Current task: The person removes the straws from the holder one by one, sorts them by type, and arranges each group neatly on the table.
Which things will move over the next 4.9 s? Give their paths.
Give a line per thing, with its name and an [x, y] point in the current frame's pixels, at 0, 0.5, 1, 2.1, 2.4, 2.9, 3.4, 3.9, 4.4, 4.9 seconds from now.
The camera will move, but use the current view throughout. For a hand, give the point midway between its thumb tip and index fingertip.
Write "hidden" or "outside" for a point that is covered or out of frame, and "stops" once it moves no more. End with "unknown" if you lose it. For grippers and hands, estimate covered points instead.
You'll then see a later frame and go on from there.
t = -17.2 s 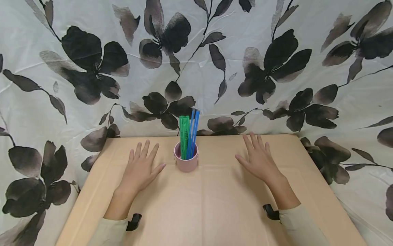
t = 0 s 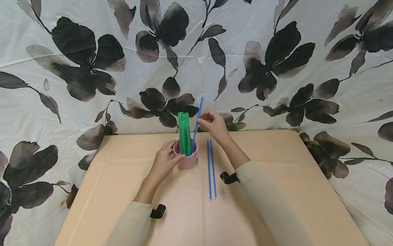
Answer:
blue straw: [197, 124] [206, 113] [220, 111] [221, 165] [218, 172] stops
right hand: [197, 118] [208, 103] [222, 101] [221, 152] [218, 158] [215, 162] [214, 162] [214, 163] [217, 149] [204, 134]

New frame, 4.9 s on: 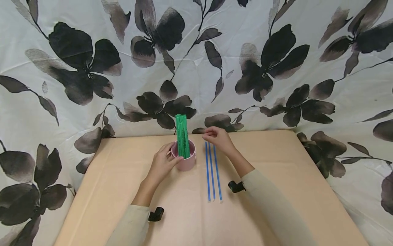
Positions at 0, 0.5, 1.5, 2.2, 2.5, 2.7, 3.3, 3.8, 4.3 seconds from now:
green straw: hidden [186, 136] [188, 134] [189, 134] [189, 134] [190, 133] [190, 133] [190, 132] [195, 126]
right hand: [202, 135] [188, 133] [187, 132] [189, 131] [188, 131] [189, 130] [190, 129] [189, 129] [195, 119]

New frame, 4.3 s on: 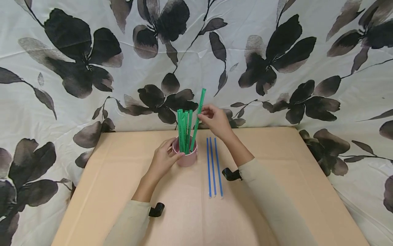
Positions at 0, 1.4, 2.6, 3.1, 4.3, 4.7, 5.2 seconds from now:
green straw: [198, 120] [230, 152] [224, 163] [223, 167] stops
right hand: [198, 113] [229, 141] [223, 153] [223, 155] [196, 132] [189, 129] [189, 128]

